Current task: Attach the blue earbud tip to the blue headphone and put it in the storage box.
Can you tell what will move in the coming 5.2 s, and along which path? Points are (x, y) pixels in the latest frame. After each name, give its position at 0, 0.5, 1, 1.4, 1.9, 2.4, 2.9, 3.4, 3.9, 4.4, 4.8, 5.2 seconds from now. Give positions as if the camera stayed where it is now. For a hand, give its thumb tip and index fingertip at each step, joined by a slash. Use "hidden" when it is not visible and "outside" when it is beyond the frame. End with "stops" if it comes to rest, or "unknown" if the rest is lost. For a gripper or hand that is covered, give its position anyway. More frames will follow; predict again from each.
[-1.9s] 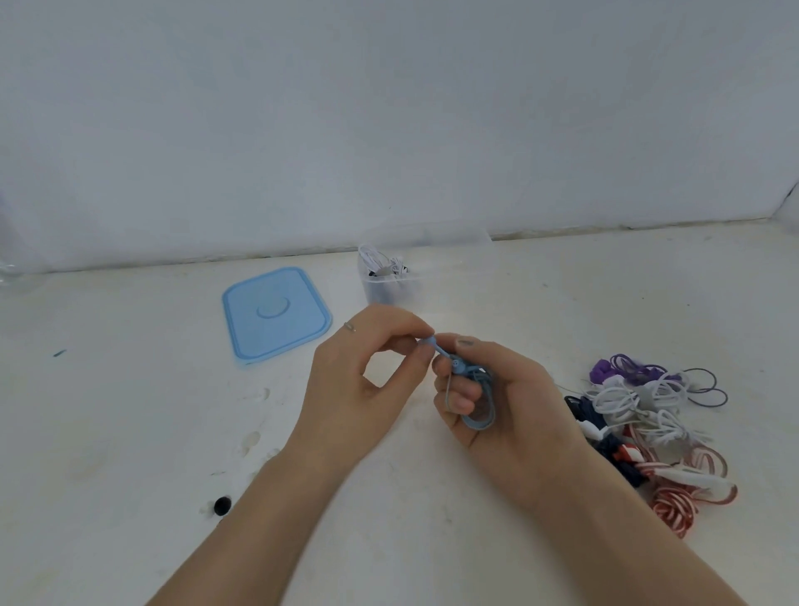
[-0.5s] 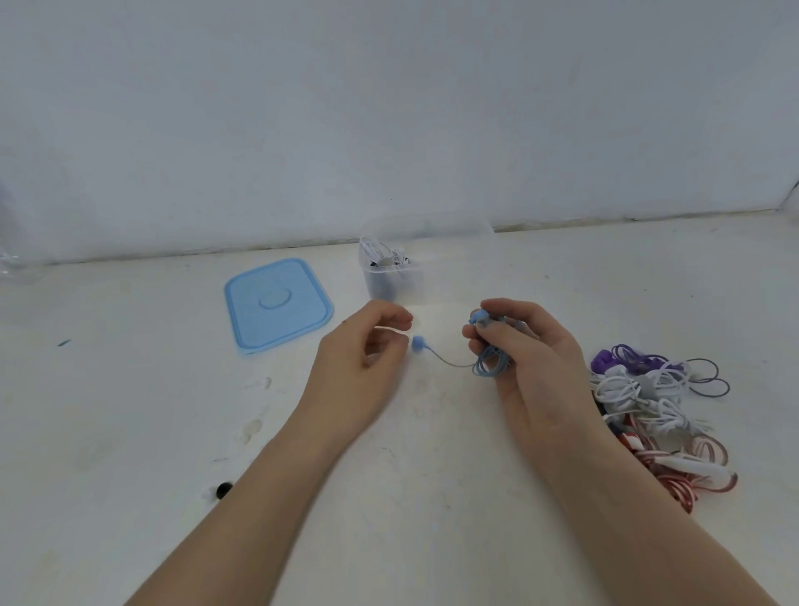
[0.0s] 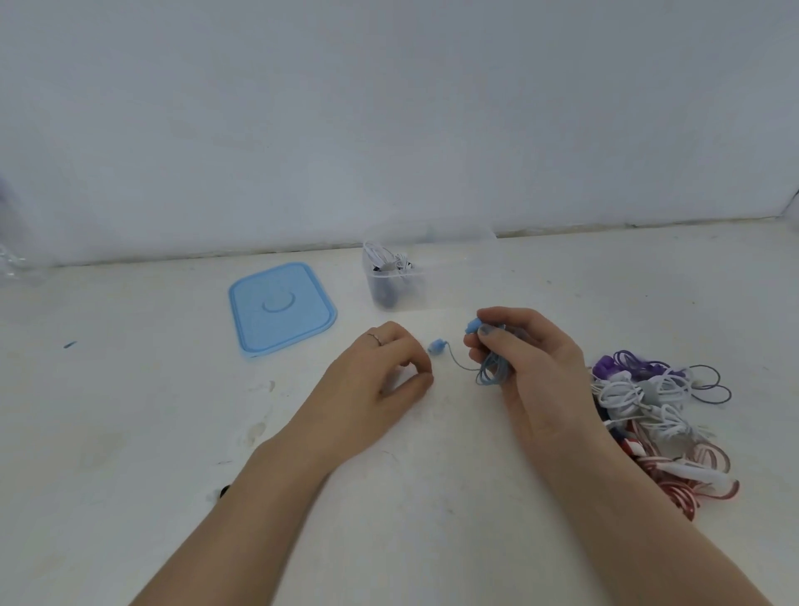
light blue earphones: (489, 359) (479, 371) (472, 377) (474, 379) (486, 387) (477, 394) (466, 396) (465, 396) (472, 398) (466, 393) (466, 381) (463, 386)
left hand: (425, 373)/(427, 376) (435, 361)/(441, 350) (439, 363)/(439, 348) (441, 362)/(439, 349) (443, 362)/(438, 353) (436, 359)/(436, 342) (433, 349)/(423, 345) (434, 344)/(431, 345) (431, 348)/(429, 348) (423, 348)/(406, 359) (419, 328)/(403, 352) (424, 321)/(418, 348)
right hand: (482, 334)/(479, 317) (464, 343)/(458, 330) (448, 345)/(447, 339) (449, 347)/(448, 343) (452, 351)/(448, 351) (445, 354)/(435, 353) (437, 348)/(424, 348) (439, 345)/(434, 350) (439, 338)/(439, 349) (438, 340)/(426, 339) (436, 338)/(417, 341) (435, 342)/(409, 341)

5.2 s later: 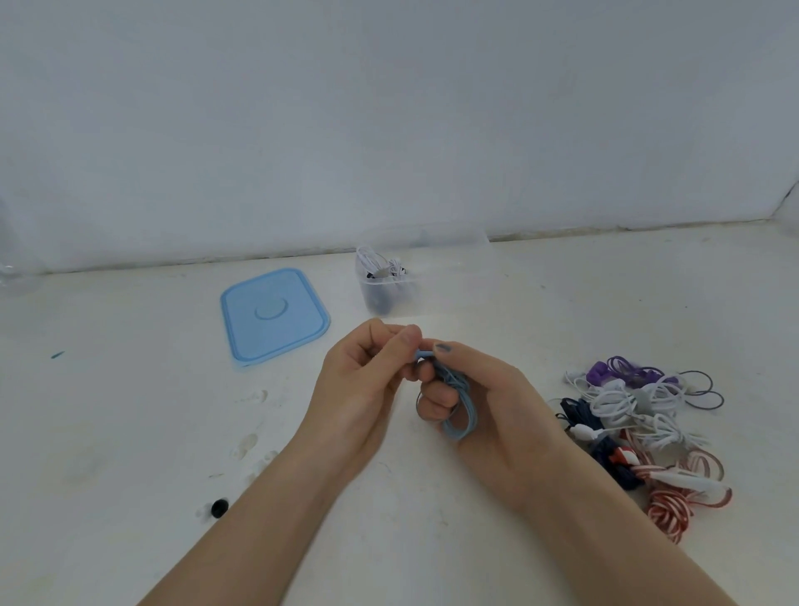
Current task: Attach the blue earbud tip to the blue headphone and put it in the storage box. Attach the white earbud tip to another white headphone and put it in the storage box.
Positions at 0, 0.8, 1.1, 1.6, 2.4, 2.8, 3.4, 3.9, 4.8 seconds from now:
light blue earphones: (457, 395) (469, 393) (468, 392) (465, 400) (452, 379) (471, 395) (420, 220) (402, 278) (402, 278)
pale blue earbud tip: hidden (433, 343) (434, 343) (430, 341) (421, 363) (451, 395) hidden hidden hidden
left hand: (418, 329)/(411, 357) (432, 345)/(427, 342) (427, 344)/(425, 342) (420, 345)/(417, 351) (401, 357)/(412, 345) (414, 424)/(445, 356) (400, 243)/(402, 240) (396, 259)/(404, 250) (529, 429)/(533, 412)
right hand: (428, 351)/(402, 350) (436, 355)/(425, 343) (435, 350)/(431, 344) (437, 351)/(427, 349) (437, 373)/(426, 353) (467, 406)/(439, 358) (419, 237)/(427, 211) (460, 243)/(440, 235) (625, 423)/(585, 402)

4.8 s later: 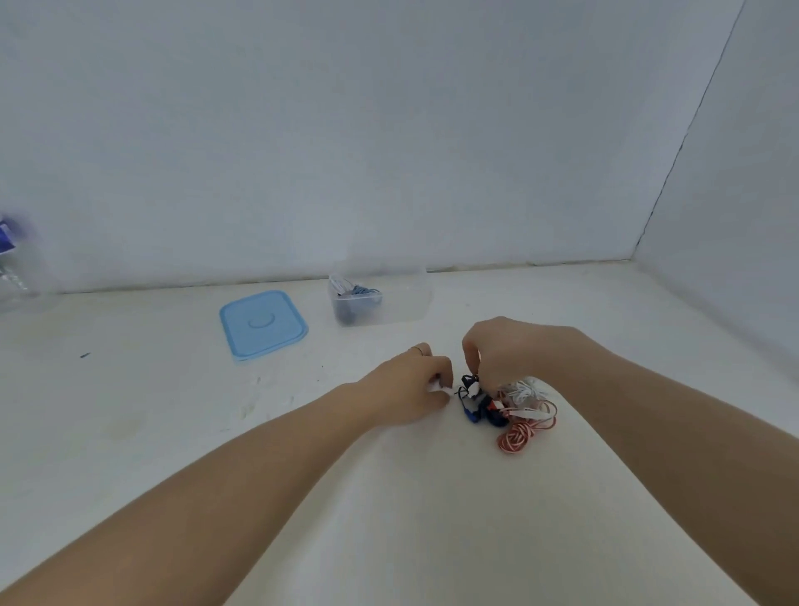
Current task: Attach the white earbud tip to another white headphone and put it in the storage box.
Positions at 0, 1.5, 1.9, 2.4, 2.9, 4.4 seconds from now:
off-white earphones: (524, 394) (330, 424) (344, 375) (335, 363) (364, 380) (375, 392)
left hand: (444, 393)/(449, 383) (341, 395)/(351, 389) (346, 357)/(352, 347) (327, 336)/(334, 327) (280, 393)/(288, 387) (288, 402)/(287, 406)
right hand: (499, 382)/(479, 373) (406, 347)/(386, 341) (401, 323)/(388, 318) (330, 367)/(343, 340) (335, 352)/(344, 361) (352, 361)/(343, 358)

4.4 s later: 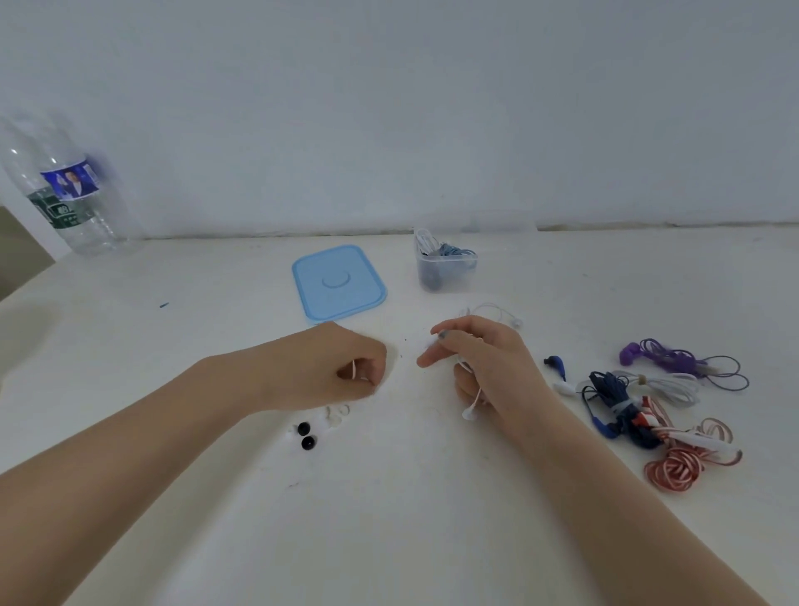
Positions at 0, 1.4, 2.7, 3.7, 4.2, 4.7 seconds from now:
off-white earphones: (472, 381) (474, 354) (484, 358) (488, 364) (496, 357) (486, 371)
white earbud tip: hidden (432, 320) (440, 322) (445, 320) (460, 307) hidden
left hand: (368, 383)/(368, 389) (427, 322)/(421, 323) (434, 328)/(441, 321) (437, 317)/(444, 310) (467, 371)/(460, 352) (460, 342)/(454, 336)
right hand: (445, 341)/(434, 337) (451, 320)/(449, 323) (457, 321)/(457, 325) (457, 318)/(457, 326) (470, 308)/(470, 298) (465, 325)/(451, 318)

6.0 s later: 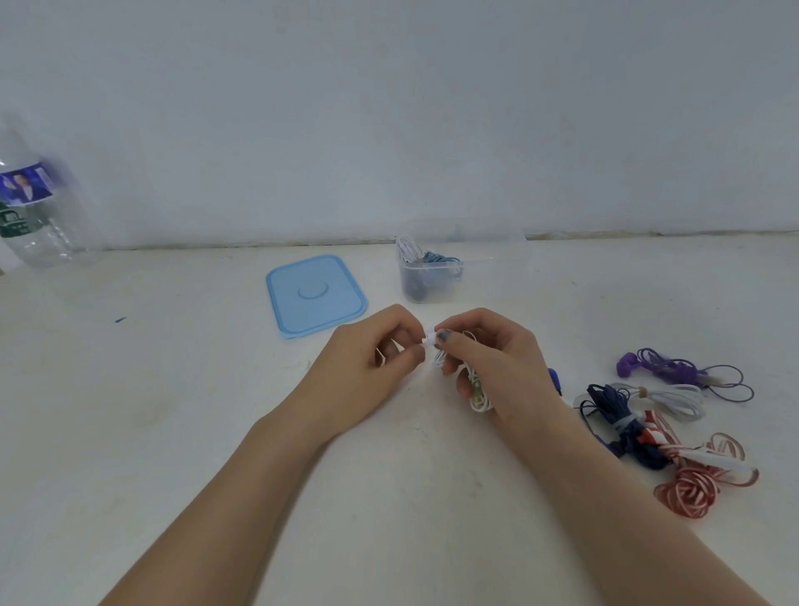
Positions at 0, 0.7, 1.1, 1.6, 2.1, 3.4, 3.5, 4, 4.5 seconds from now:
off-white earphones: (473, 385) (474, 386) (479, 387) (484, 383) (486, 385) (488, 384) (489, 384) (488, 384) (488, 334)
white earbud tip: (424, 341) (420, 339) (424, 335) (432, 339) (434, 336) (439, 331) (440, 331) (439, 333) (436, 290)
left hand: (420, 348)/(421, 347) (415, 347)/(423, 337) (423, 342)/(427, 334) (430, 347)/(430, 337) (438, 346)/(441, 334) (435, 334)/(437, 328) (429, 330)/(439, 327) (435, 335)/(435, 333) (425, 289)/(433, 285)
right hand: (439, 335)/(436, 338) (437, 333)/(432, 337) (439, 331)/(436, 337) (444, 335)/(439, 339) (446, 332)/(442, 340) (445, 326)/(443, 339) (448, 325)/(443, 338) (446, 328)/(439, 335) (447, 289)/(449, 295)

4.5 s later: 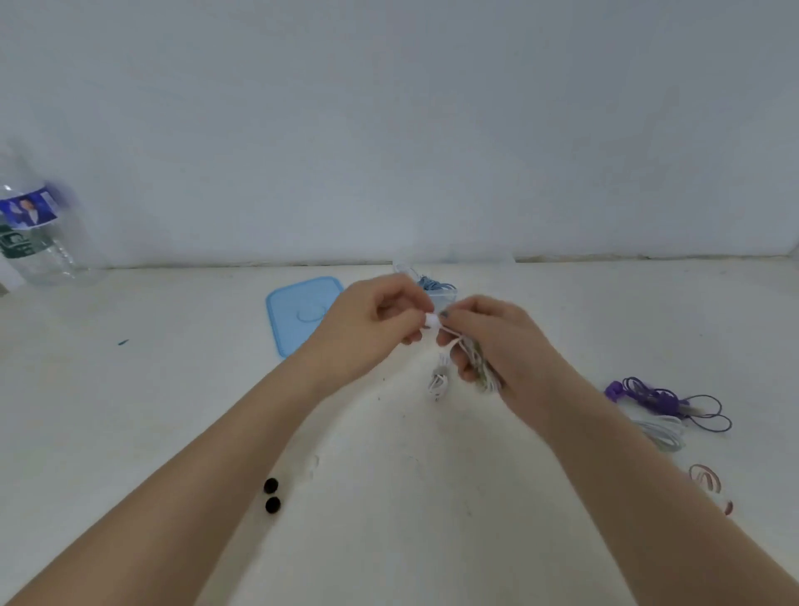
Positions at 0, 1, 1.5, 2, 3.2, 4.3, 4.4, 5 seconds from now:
off-white earphones: (479, 364) (467, 314) (461, 293) stops
white earphones with grey tie: (439, 376) (439, 376) (450, 409) (419, 421) (462, 427) (463, 430) (460, 429) (459, 425)
white earbud tip: hidden hidden hidden hidden (381, 382) (434, 347) (434, 346) (428, 344)
left hand: (419, 319)/(427, 316) (399, 272)/(410, 268) (304, 393)/(304, 383) (278, 396)/(283, 398) (381, 378)/(368, 381) (429, 351)/(436, 353) (432, 348)/(439, 352) (423, 345)/(426, 345)
right hand: (440, 320)/(442, 326) (440, 311)/(441, 317) (432, 374)/(434, 365) (406, 386)/(399, 379) (429, 362)/(417, 352) (448, 345)/(444, 341) (445, 344)/(441, 340) (454, 346)/(445, 335)

